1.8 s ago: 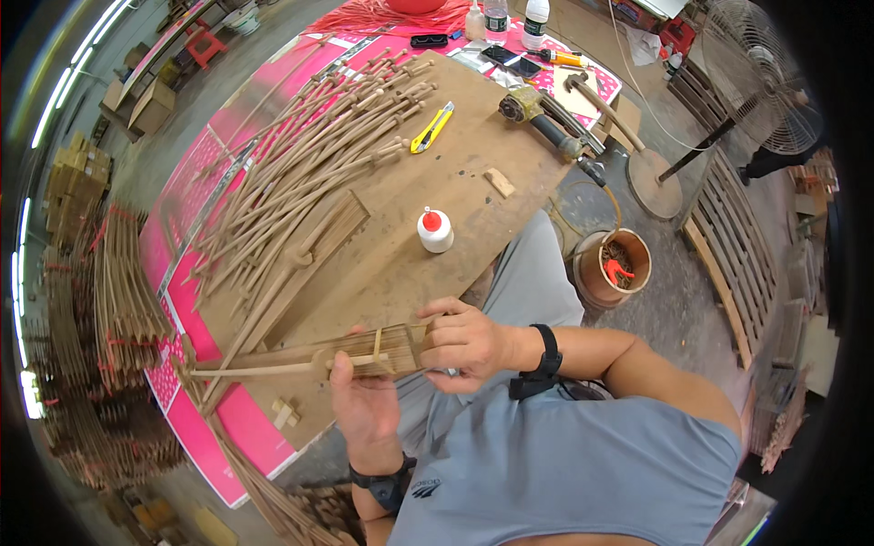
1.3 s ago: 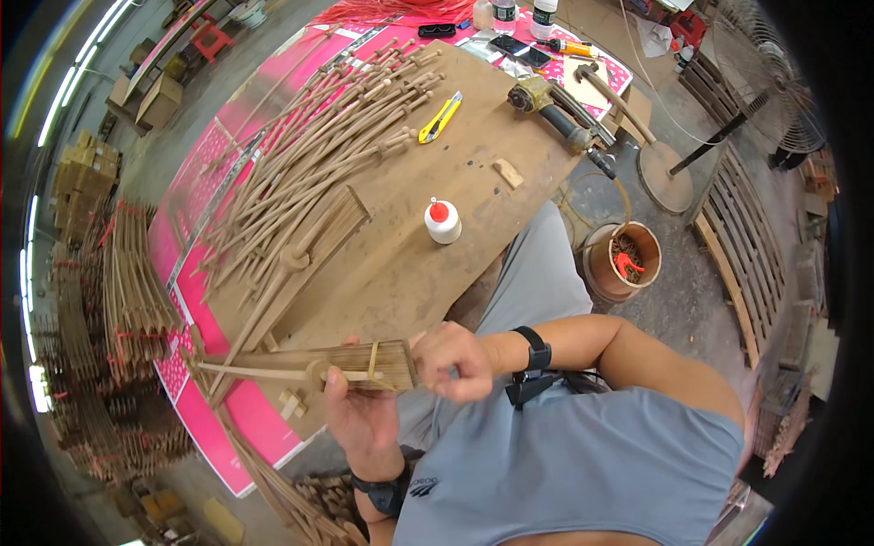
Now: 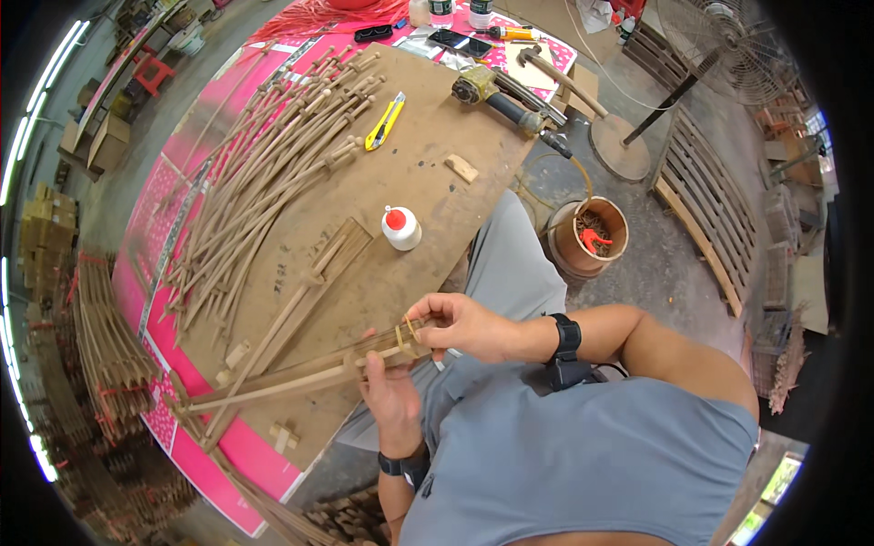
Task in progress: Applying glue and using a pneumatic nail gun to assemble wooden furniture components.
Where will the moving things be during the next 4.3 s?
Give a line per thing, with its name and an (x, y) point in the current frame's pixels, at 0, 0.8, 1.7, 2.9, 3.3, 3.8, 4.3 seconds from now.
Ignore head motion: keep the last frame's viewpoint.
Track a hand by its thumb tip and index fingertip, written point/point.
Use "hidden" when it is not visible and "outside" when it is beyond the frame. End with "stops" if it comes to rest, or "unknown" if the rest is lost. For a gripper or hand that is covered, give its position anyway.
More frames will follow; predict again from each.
X-shaped wooden frame with attached rods: (235, 397) (228, 399) (227, 402) (96, 431) (253, 218) (312, 134) (237, 281)
left hand: (367, 355)/(368, 332) (373, 352)/(374, 328) (381, 365)/(373, 343) (398, 482)/(383, 458) (385, 470)/(366, 451) (404, 472)/(339, 492) (415, 467)/(383, 484)
right hand: (414, 337)/(406, 325) (421, 337)/(422, 322) (441, 311)/(421, 334) (393, 384)/(351, 379) (322, 363)/(286, 331) (317, 301)/(301, 281) (309, 402)/(284, 378)

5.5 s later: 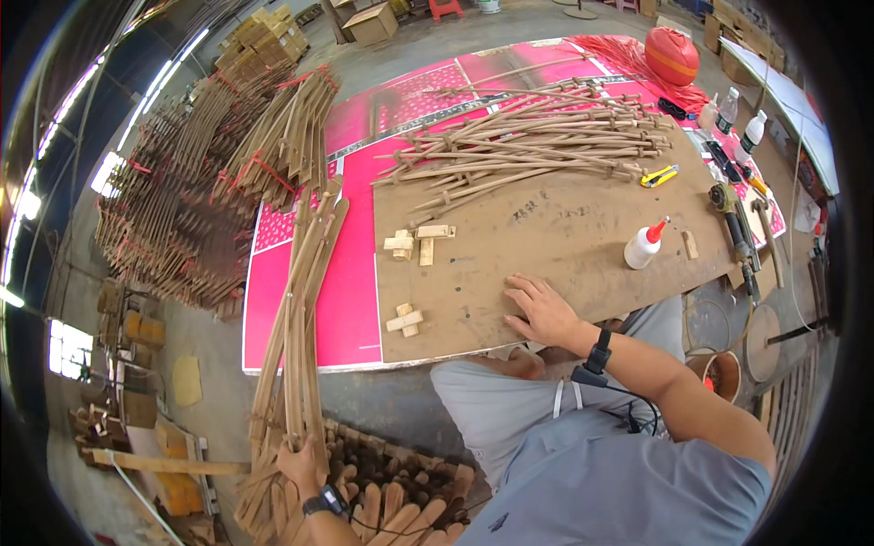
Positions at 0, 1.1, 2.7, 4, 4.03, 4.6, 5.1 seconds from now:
crossed pair of flat wooden slats: hidden hidden hidden (597, 280) (611, 303) (593, 343) (555, 315)
left hand: (309, 438)/(293, 440) (321, 503)/(307, 507) (339, 544)/(341, 532) (602, 330)/(596, 324) (601, 331)/(596, 325) (557, 441)/(557, 413) (474, 361)/(479, 295)
right hand: (511, 320)/(511, 294) (521, 310)/(515, 284) (528, 299)/(525, 278) (632, 361)/(598, 347) (640, 360)/(606, 346) (688, 327)/(661, 323) (632, 331)/(639, 296)

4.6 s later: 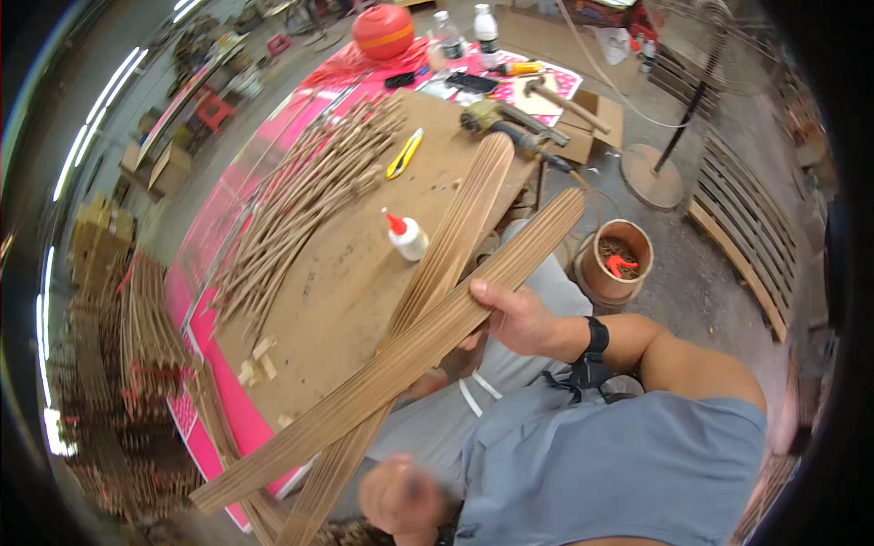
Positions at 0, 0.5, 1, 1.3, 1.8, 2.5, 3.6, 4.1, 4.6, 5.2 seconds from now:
crossed pair of flat wooden slats: (392, 369) (343, 356) (272, 306) (344, 292) (353, 292) (366, 285) (355, 277) (374, 261) stops
white glue bottle with red nozzle: (408, 239) (408, 239) (397, 262) (406, 306) (412, 297) (414, 294) (412, 298) (408, 304) (411, 309) (411, 311)
left hand: (430, 461)/(395, 447) (329, 437)/(274, 398) (283, 376)/(243, 344) (344, 335)/(313, 300) (388, 312)/(353, 279) (397, 302)/(365, 274) (377, 310)/(338, 283) (342, 299)/(321, 280) (272, 252)/(269, 243) (250, 245)/(245, 242)
right hand: (477, 285)/(450, 301) (432, 327)/(423, 289) (398, 292)/(397, 256) (416, 330)/(403, 297) (421, 321)/(410, 292) (421, 315)/(412, 286) (418, 321)/(409, 293) (417, 326)/(408, 298) (423, 331)/(408, 301) (422, 333)/(409, 303)

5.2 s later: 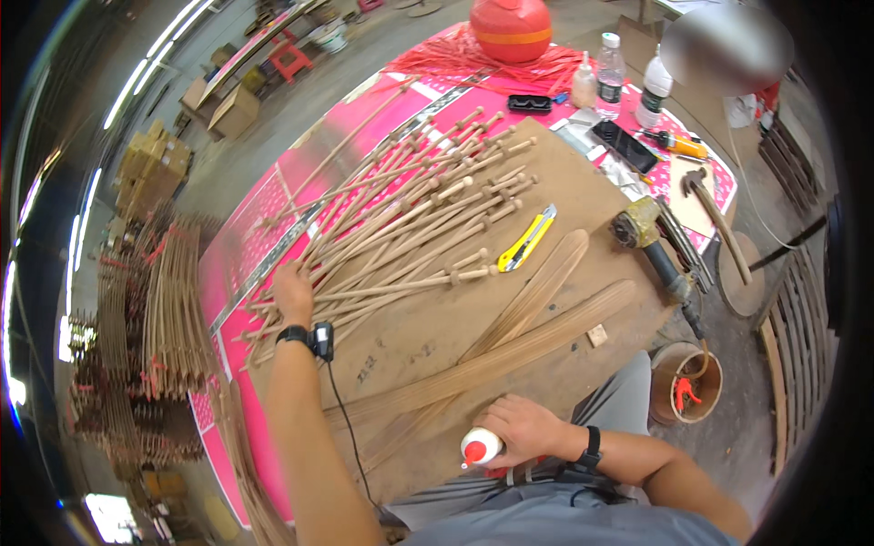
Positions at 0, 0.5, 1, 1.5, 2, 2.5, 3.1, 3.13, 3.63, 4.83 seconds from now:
white glue bottle with red nozzle: (481, 446) (480, 436) (481, 426) (481, 420) (478, 422) (477, 423) (476, 423) (476, 423) (475, 422) (493, 417)
thin wooden rod with knobs: (376, 235) (364, 256) (399, 330) (425, 351) (427, 362) (334, 404) (277, 340) (276, 339) (331, 393) (436, 392)
left hand: (303, 269)/(297, 261) (280, 311)/(278, 305) (322, 412)/(323, 413) (351, 431)/(352, 424) (343, 457)/(340, 450) (266, 493)/(260, 485) (231, 371)/(226, 366) (232, 371)/(227, 367) (256, 459)/(243, 446) (405, 430)/(398, 424)
right hand: (483, 459)/(480, 427) (478, 454)/(479, 423) (477, 447)/(478, 416) (477, 442)/(480, 409) (473, 444)/(481, 411) (475, 443)/(480, 413) (473, 443)/(478, 412) (473, 443)/(478, 412) (473, 442)/(479, 412) (486, 438)/(492, 408)

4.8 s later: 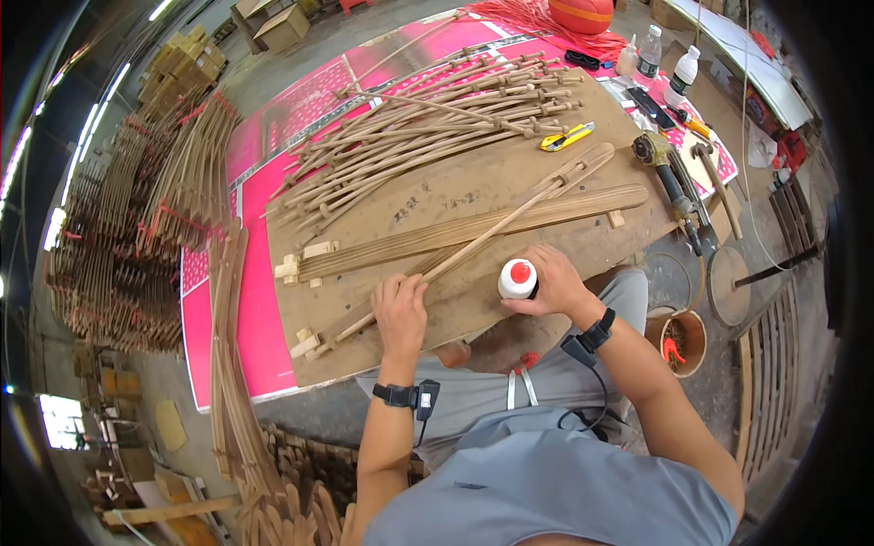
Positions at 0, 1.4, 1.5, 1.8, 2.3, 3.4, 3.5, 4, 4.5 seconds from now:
white glue bottle with red nozzle: (518, 278) (519, 278) (518, 278) (504, 283) (498, 282) (502, 282) (497, 283) (646, 190) (622, 179)
thin wooden rod with knobs: (464, 250) (459, 239) (459, 238) (471, 228) (484, 217) stops
left hand: (423, 287)/(418, 278) (439, 259)/(436, 253) (440, 259)/(437, 252) (422, 269)/(418, 261) (415, 269)/(413, 260) (421, 268)/(418, 258) (420, 269)/(417, 259) stops
right hand: (507, 301)/(518, 268) (509, 300)/(519, 266) (510, 299)/(520, 265) (497, 308)/(506, 272) (492, 307)/(505, 271) (524, 272)/(481, 296) (518, 271)/(481, 289) (628, 195)/(643, 182) (601, 185)/(625, 170)

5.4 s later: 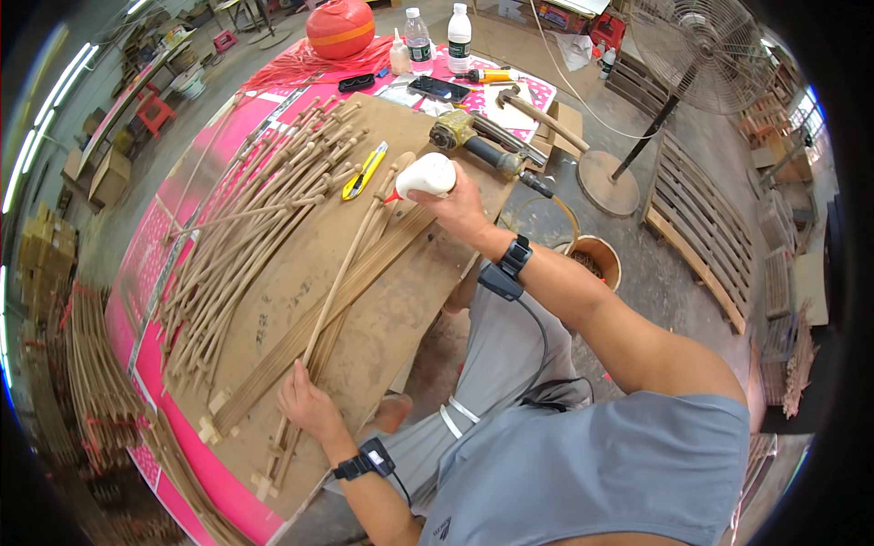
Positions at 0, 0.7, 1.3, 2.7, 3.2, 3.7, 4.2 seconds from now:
white glue bottle with red nozzle: (426, 177) (423, 176) (416, 216) (384, 305) (344, 391) (313, 446) (310, 443)
thin wooden rod with knobs: (332, 292) (332, 293) (335, 294) (331, 304) (323, 324) (300, 332) (298, 336)
left hand: (303, 377)/(298, 362) (305, 376)/(300, 362) (308, 374)/(302, 360) (313, 368)/(306, 356) (326, 364)/(308, 349) (310, 354)/(293, 335) (311, 359)/(292, 339)
right hand: (408, 194)/(424, 167) (407, 194)/(422, 165) (401, 242)/(412, 202) (392, 314)/(364, 289) (359, 414)/(326, 373) (326, 451)/(293, 437) (324, 447)/(288, 436)

